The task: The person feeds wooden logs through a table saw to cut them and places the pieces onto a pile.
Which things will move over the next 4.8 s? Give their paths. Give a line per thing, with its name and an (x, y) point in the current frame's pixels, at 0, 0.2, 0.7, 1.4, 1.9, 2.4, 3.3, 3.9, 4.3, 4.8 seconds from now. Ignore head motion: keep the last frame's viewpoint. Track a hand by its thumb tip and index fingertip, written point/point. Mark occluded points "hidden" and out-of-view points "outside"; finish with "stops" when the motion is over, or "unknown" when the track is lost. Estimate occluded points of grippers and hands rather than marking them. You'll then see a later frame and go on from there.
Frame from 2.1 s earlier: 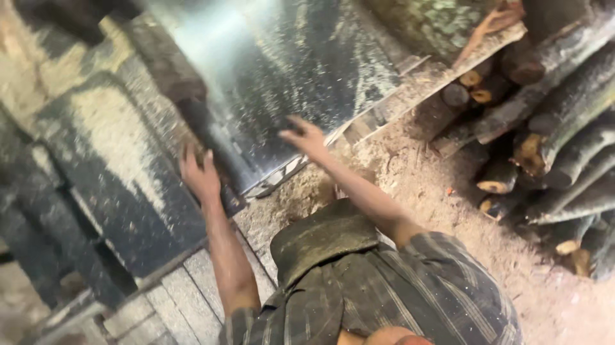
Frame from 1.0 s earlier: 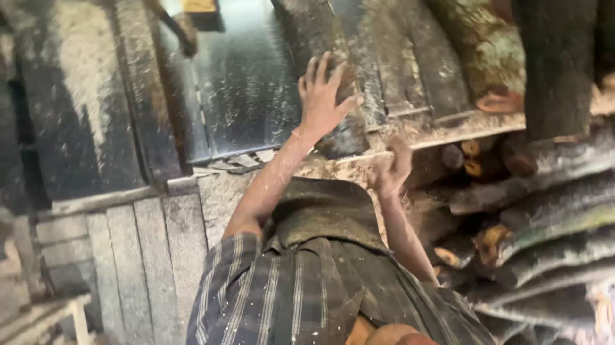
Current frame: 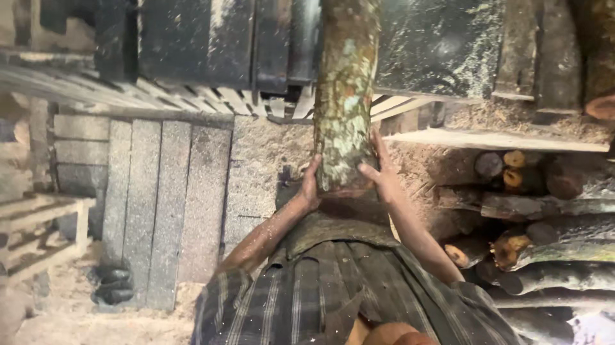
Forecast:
thick knotty log with lichen bark: (348, 81) (344, 101) (364, 82) (362, 118) (344, 94) (342, 79) (343, 63) (341, 32) (342, 5) outside
left hand: (314, 157)/(334, 161) (310, 177)/(325, 178) (338, 165)/(322, 142) (329, 191)/(318, 167) (330, 193)/(314, 156) (328, 164)/(313, 128) (330, 149)/(313, 119) (330, 116)/(313, 97) (333, 91)/(316, 77) (334, 68)/(326, 55)
right hand: (360, 170)/(380, 128) (342, 203)/(362, 160) (374, 155)/(362, 145) (383, 175)/(349, 164) (339, 180)/(373, 144) (335, 150)/(370, 118) (338, 137)/(369, 105) (336, 107)/(369, 75) (339, 82)/(368, 51) (343, 59)/(371, 32)

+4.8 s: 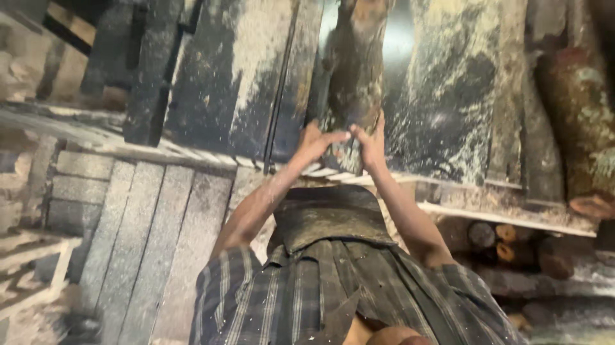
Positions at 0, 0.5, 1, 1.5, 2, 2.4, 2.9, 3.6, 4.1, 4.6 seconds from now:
thick knotty log with lichen bark: (357, 72) (361, 71) (366, 46) (362, 31) (361, 10) outside (403, 30) (472, 111) (411, 140) (353, 153)
long narrow dark guide plank: (282, 84) (282, 84) (282, 84) (282, 84) (282, 84) (277, 71) (267, 57) (272, 91) stops
left hand: (347, 138)/(338, 125) (340, 162)/(321, 140) (342, 131)/(330, 112) (341, 94)/(334, 82) (264, 140)/(256, 142) (259, 144)/(260, 154) (262, 61)/(269, 83) (345, 169)/(335, 144) (379, 175)/(361, 150) (326, 218)/(320, 203)
right hand: (354, 130)/(378, 108) (352, 141)/(387, 118) (358, 111)/(390, 90) (369, 62)/(391, 52) (384, 9)/(393, 6) (395, 30)/(400, 28) (299, 121)/(310, 104) (464, 116)/(505, 86) (396, 156)/(441, 135) (333, 222)/(375, 179)

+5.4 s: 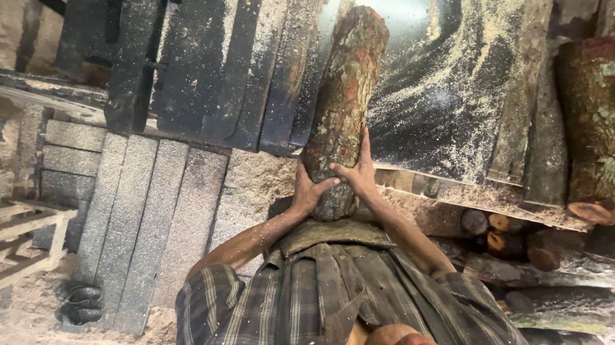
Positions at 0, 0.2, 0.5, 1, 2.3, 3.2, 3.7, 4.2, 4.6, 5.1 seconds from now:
thick knotty log with lichen bark: (346, 110) (345, 105) (349, 93) (354, 70) (364, 30) (364, 9) outside outside outside (408, 100)
left hand: (338, 181)/(311, 150) (339, 175)/(311, 145) (341, 159)/(310, 130) (348, 174)/(316, 128) (348, 135)/(328, 96) (355, 92)/(331, 56) (333, 113)/(318, 91) (329, 107)/(314, 88) (333, 116)/(307, 93) (335, 171)/(329, 161)
right hand: (332, 167)/(369, 128) (332, 161)/(369, 123) (336, 145)/(370, 109) (332, 150)/(374, 116) (348, 108)/(383, 79) (366, 53)/(385, 34) (373, 14)/outside outside (436, 25)/(452, 23) (383, 121)/(422, 92)

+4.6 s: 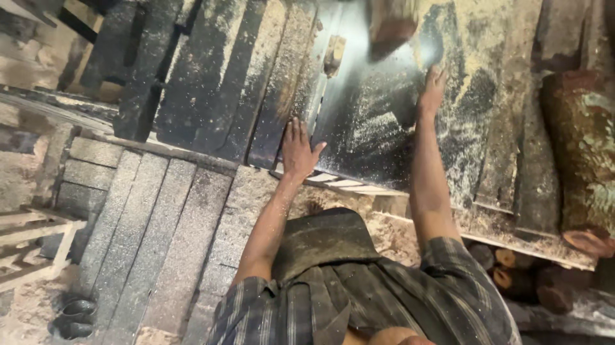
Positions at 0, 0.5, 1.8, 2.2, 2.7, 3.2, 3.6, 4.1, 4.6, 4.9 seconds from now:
thick knotty log with lichen bark: (394, 19) (393, 137) (324, 176) (339, 143) (347, 121) (343, 125) (339, 106) (341, 74) (340, 75) (334, 73)
left hand: (325, 144)/(302, 121) (322, 198)/(320, 187) (315, 260)/(293, 209) (323, 229)/(302, 178) (319, 221)/(303, 165) (318, 208)/(306, 165) (316, 179)/(307, 137) (325, 144)/(309, 101) (324, 126)/(311, 78) (323, 116)/(305, 80)
right hand: (430, 65)/(448, 64) (370, 155)/(410, 129) (299, 215)/(341, 180) (306, 185)/(346, 152) (313, 183)/(352, 160) (314, 189)/(350, 173) (321, 159)/(350, 146) (323, 119)/(352, 110) (329, 142)/(358, 129) (333, 187)/(355, 166)

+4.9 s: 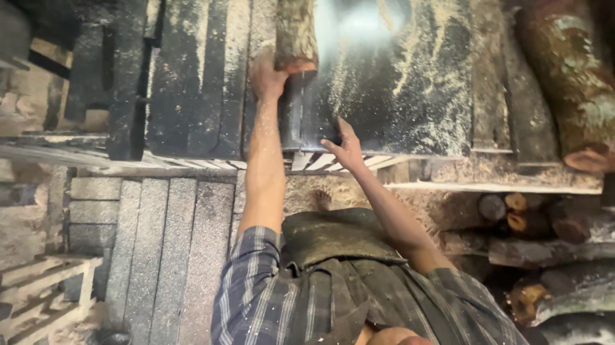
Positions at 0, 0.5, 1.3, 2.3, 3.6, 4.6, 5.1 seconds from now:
curved mossy log with reddish cut end: (569, 81) (569, 81) (556, 125) (480, 62) (367, 128) (366, 106) (359, 83)
left hand: (298, 76)/(271, 45) (287, 157)/(263, 130) (305, 186)/(296, 175) (487, 123)/(462, 87) (361, 211)/(364, 205) (361, 195)/(359, 186) (356, 164)/(358, 157)
right hand: (325, 141)/(342, 115) (476, 186)/(462, 182) (571, 163)/(605, 180) (482, 107)/(510, 88) (367, 214)/(387, 177) (368, 194)/(386, 164) (364, 163)/(380, 133)

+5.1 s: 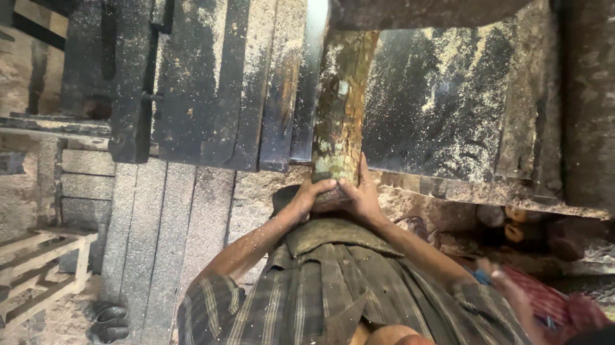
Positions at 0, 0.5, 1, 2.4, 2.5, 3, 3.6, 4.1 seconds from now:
curved mossy log with reddish cut end: (344, 101) (339, 82) (336, 74) outside outside outside (441, 84) (352, 141)
left hand: (331, 183)/(336, 173) (330, 148)/(336, 151) (331, 115)/(340, 120) (265, 89)/(247, 69) (265, 91)/(248, 71) (262, 95)/(245, 77) (280, 121)/(263, 100) (335, 235)/(318, 188)
right hand: (341, 181)/(360, 152) (341, 146)/(356, 119) (343, 113)/(359, 91) outside outside (427, 41)/(428, 38) (426, 106)/(473, 68) (329, 217)/(372, 178)

